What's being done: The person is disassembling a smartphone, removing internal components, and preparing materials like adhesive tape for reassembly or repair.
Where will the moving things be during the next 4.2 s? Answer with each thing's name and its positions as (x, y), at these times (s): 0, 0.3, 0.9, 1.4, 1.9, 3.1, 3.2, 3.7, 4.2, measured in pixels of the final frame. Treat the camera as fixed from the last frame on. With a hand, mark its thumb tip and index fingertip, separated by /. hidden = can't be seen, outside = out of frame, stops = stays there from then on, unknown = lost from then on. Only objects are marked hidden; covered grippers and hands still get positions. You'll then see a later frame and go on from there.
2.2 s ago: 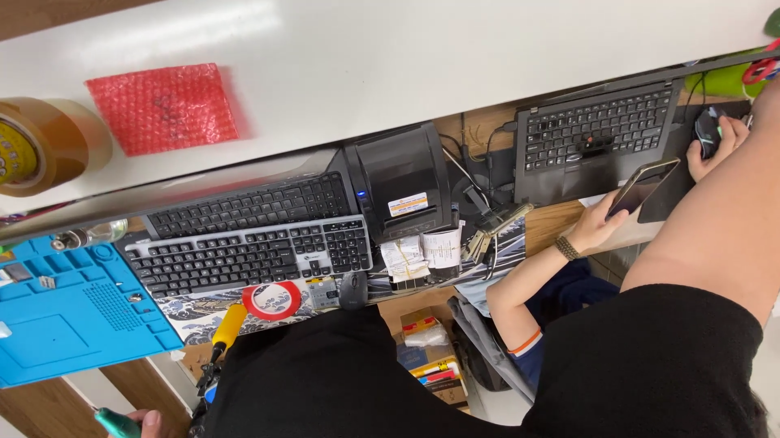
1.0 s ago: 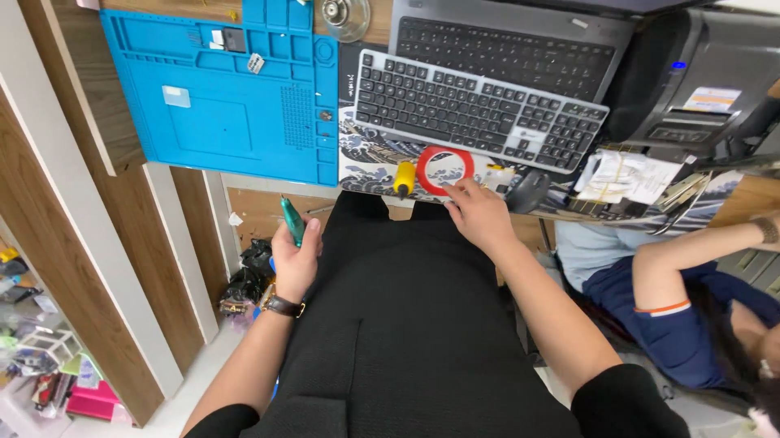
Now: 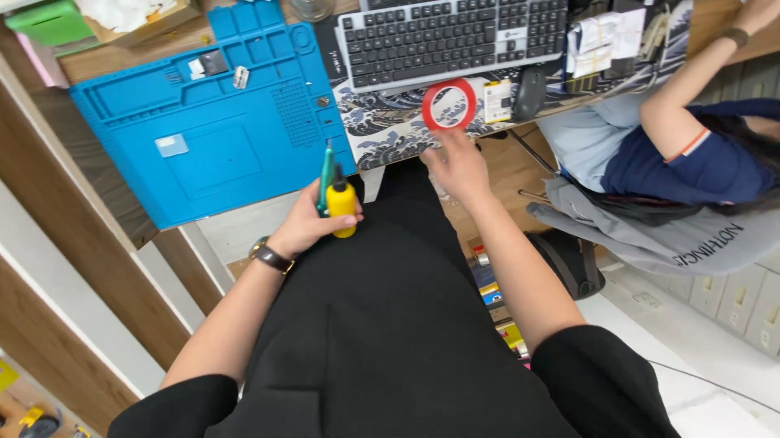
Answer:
green precision screwdriver: (327, 176) (298, 190) (316, 156) (420, 89) (426, 59) (184, 219) (136, 229) (86, 241) (70, 239)
yellow squeeze bottle with black nozzle: (341, 207) (310, 227) (325, 194) (424, 139) (435, 116) (219, 220) (178, 229) (126, 233) (112, 237)
white and yellow phone battery: (497, 101) (497, 101) (499, 103) (630, 52) (632, 74) (315, 154) (275, 161) (224, 176) (220, 164)
beige metal stapler: (656, 34) (656, 34) (656, 34) (656, 34) (652, 35) (283, 123) (245, 128) (212, 147) hidden
left hand: (360, 226)/(352, 193) (334, 243)/(319, 210) (350, 208)/(337, 175) (458, 143)/(441, 116) (471, 119)/(451, 83) (232, 226)/(200, 209) (186, 229)/(157, 219) (127, 232)/(100, 227) (118, 235)/(87, 225)
right hand: (427, 153)/(433, 138) (485, 109)/(511, 92) (499, 104)/(505, 106) (648, 49)/(644, 53) (651, 44)/(662, 43) (276, 142)/(291, 125) (242, 149)/(254, 128) (195, 153)/(196, 138) (186, 140)/(183, 119)

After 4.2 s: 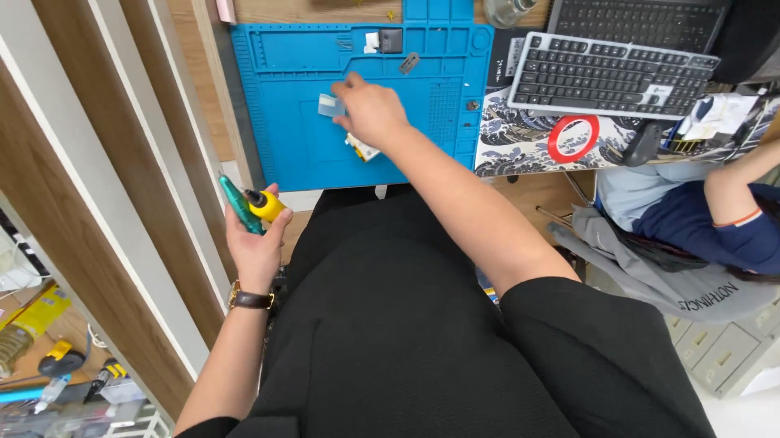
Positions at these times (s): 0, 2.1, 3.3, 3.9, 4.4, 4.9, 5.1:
green precision screwdriver: (240, 204) (173, 262) (370, 196) (375, 205) (360, 209) (234, 396) outside
yellow squeeze bottle with black nozzle: (266, 206) (270, 226) (303, 209) (306, 211) (315, 212) (305, 273) (296, 315)
white and yellow phone battery: (362, 146) hidden (455, 191) (477, 158) (501, 62) (545, 63) (543, 99)
double-edge razor blade: (409, 62) hidden (454, 149) (472, 94) stops
clear glass dispenser bottle: (508, 10) (508, 10) hidden hidden (504, 5) (516, 10) (500, 59)
left hand: (288, 209)/(255, 191) (290, 229)/(261, 218) (323, 212)/(293, 182) (328, 215)/(297, 193) (337, 215)/(307, 193) (327, 267)/(295, 263) (308, 308)/(283, 306)

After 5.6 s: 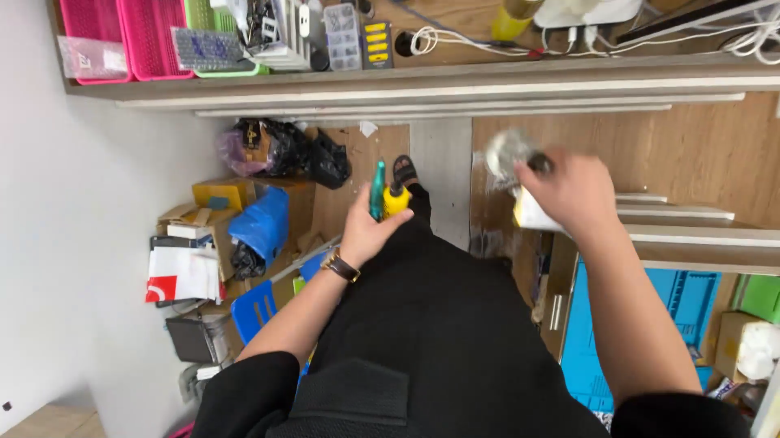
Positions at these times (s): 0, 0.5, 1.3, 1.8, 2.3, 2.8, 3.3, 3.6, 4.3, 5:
green precision screwdriver: (378, 189) (310, 79) outside outside outside outside stops
yellow squeeze bottle with black nozzle: (396, 201) (334, 88) outside outside outside outside outside outside outside outside
white and yellow phone battery: (534, 211) (467, 50) (447, 17) outside outside outside outside outside (466, 25) (409, 39)
clear glass dispenser bottle: (512, 157) (459, 6) stops
left hand: (414, 217)/(393, 190) (352, 93)/(334, 75) outside outside outside outside outside outside outside (404, 16)/(409, 19)
right hand: (520, 173)/(550, 183) (467, 2)/(481, 6) outside outside outside outside outside outside outside (431, 3)/outside

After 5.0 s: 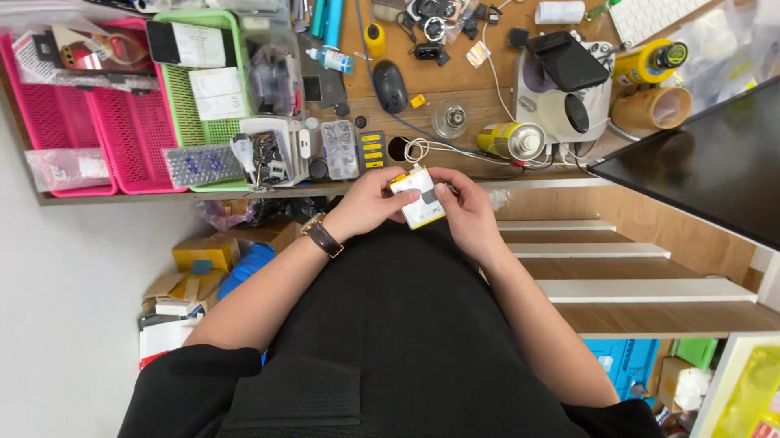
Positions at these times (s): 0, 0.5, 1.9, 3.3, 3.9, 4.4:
white and yellow phone battery: (418, 198) (417, 117) (520, 386) hidden outside outside
left hand: (418, 193)/(419, 185) (414, 120)/(411, 122) (540, 409)/(546, 402) (545, 384)/(537, 365) (538, 370)/(535, 355) (522, 349)/(518, 336)
right hand: (442, 185)/(430, 171) (461, 213)/(457, 198) (531, 423)/(528, 412) outside outside outside

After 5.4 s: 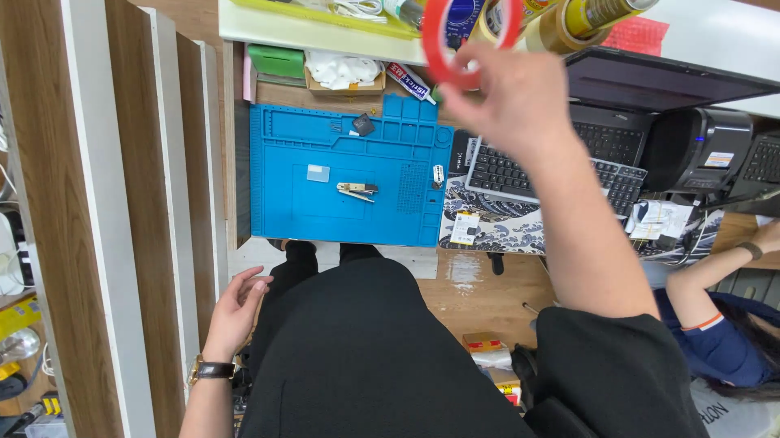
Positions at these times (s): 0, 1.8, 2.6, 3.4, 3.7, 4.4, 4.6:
beige metal stapler: (357, 191) (357, 191) (349, 179) (248, 241) (202, 324) (127, 375) (203, 307)
red tape roll: (470, 36) (236, 259) hidden outside outside (232, 412) (192, 334)
red bubble wrap pouch: (636, 36) (594, 81) (195, 351) outside outside hidden hidden
left hand: (261, 283)/(263, 269) (234, 255)/(233, 230) (206, 364)/(214, 365) outside outside (107, 392)/(117, 363) (201, 343)/(190, 318)
right hand: (441, 83)/(455, 73) (546, 79)/(561, 63) (356, 191)/(357, 172) (254, 242)/(258, 228) (207, 331)/(206, 305) (122, 384)/(130, 366) (193, 318)/(197, 298)

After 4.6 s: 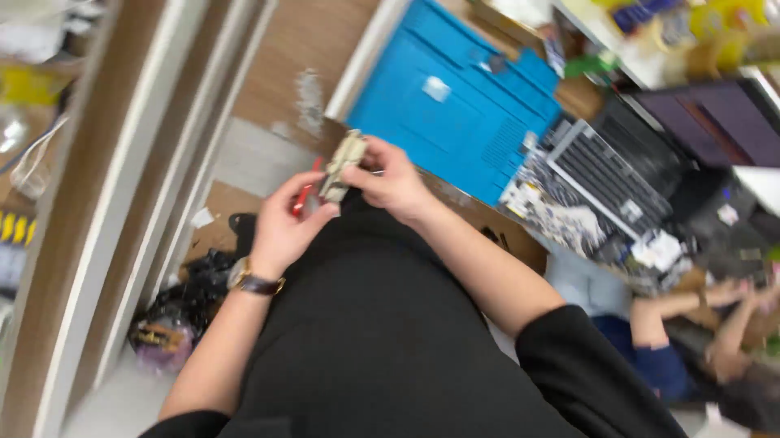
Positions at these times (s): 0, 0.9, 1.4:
beige metal stapler: (342, 167) (523, 251) (684, 262)
red tape roll: (305, 195) (494, 223) (571, 230)
left hand: (331, 203)/(322, 174) (499, 239)/(498, 228) (581, 240)/(565, 232)
right hand: (337, 173)/(340, 155) (508, 259)/(502, 255) (670, 263)/(667, 269)

